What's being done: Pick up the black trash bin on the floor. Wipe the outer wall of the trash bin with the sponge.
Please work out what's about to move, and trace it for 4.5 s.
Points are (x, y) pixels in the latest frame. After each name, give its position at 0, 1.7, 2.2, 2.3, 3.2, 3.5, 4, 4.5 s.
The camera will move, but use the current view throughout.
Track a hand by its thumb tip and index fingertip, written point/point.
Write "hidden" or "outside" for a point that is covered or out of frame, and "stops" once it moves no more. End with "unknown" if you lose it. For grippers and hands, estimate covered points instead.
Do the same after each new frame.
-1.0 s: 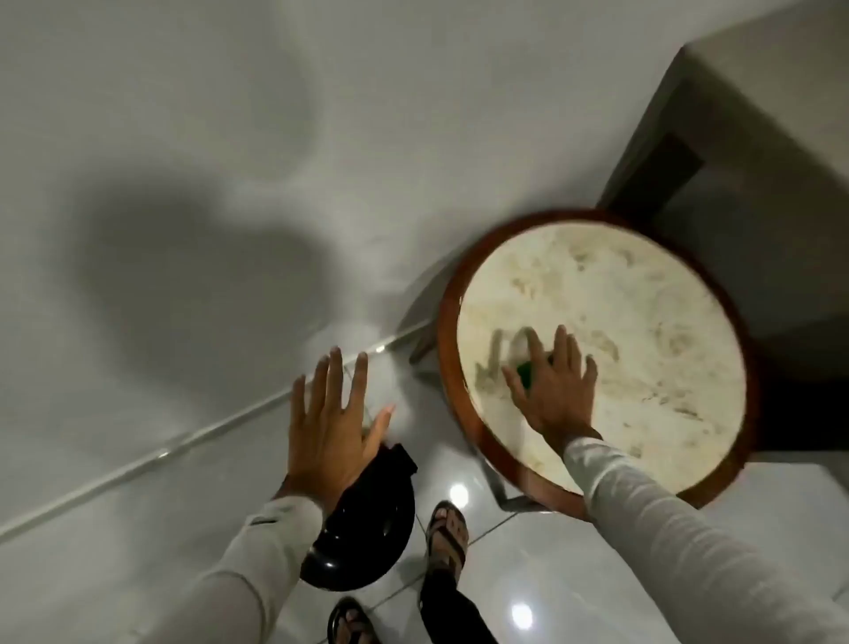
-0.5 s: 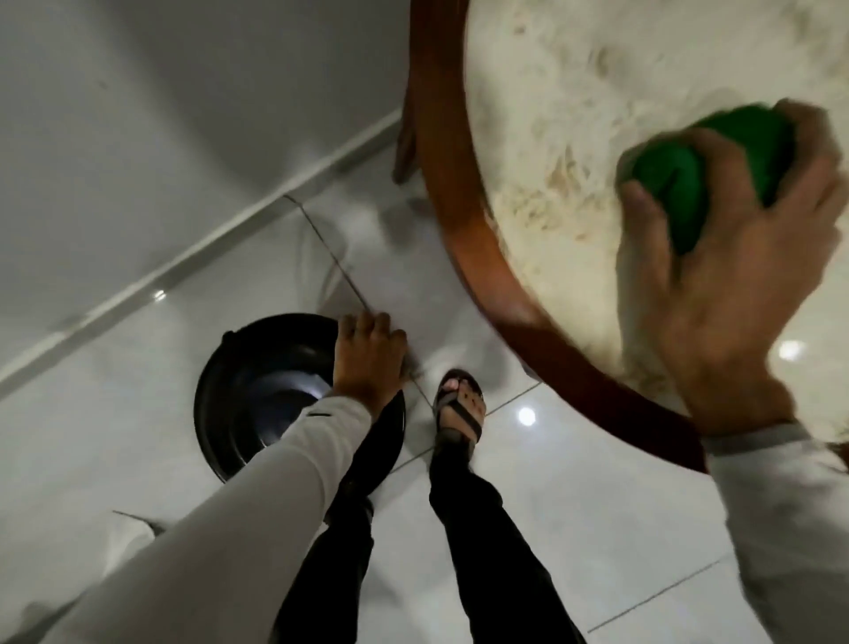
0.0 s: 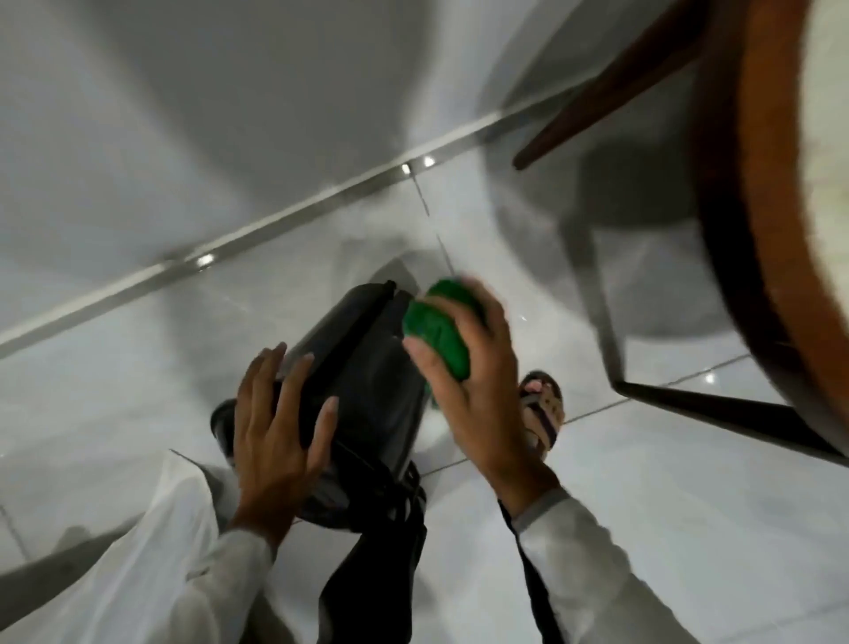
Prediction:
green sponge: (444, 327) hidden hidden hidden (366, 408) (411, 436) (400, 449) (431, 457)
black trash bin: (342, 405) hidden hidden hidden (329, 426) (352, 452) (362, 457) (364, 472)

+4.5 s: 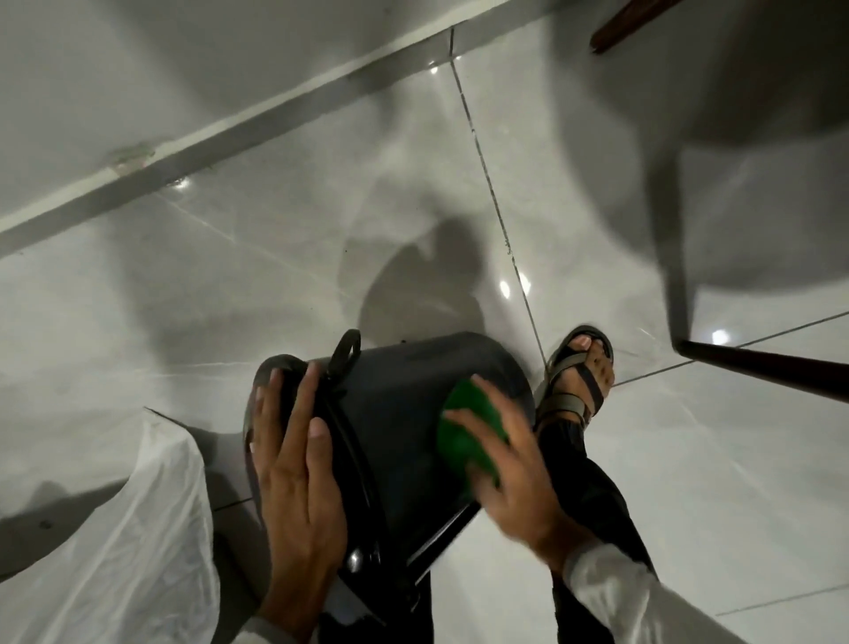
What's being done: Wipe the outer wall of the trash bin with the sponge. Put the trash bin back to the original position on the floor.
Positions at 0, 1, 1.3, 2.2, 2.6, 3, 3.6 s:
green sponge: (470, 430) (435, 473) (430, 467) (497, 460) (527, 336) (638, 78) hidden
black trash bin: (387, 451) (407, 458) (402, 458) (416, 465) (429, 447) (464, 418) (596, 260)
left hand: (306, 423)/(303, 368) (324, 408)/(312, 360) (316, 405)/(304, 359) (422, 420)/(382, 365) (376, 386)/(361, 354) (370, 296)/(344, 341) (532, 48)/outside
right hand: (466, 457)/(445, 407) (426, 517)/(399, 466) (415, 493)/(399, 436) (485, 463)/(491, 429) (521, 322)/(530, 300) (639, 21)/outside unknown

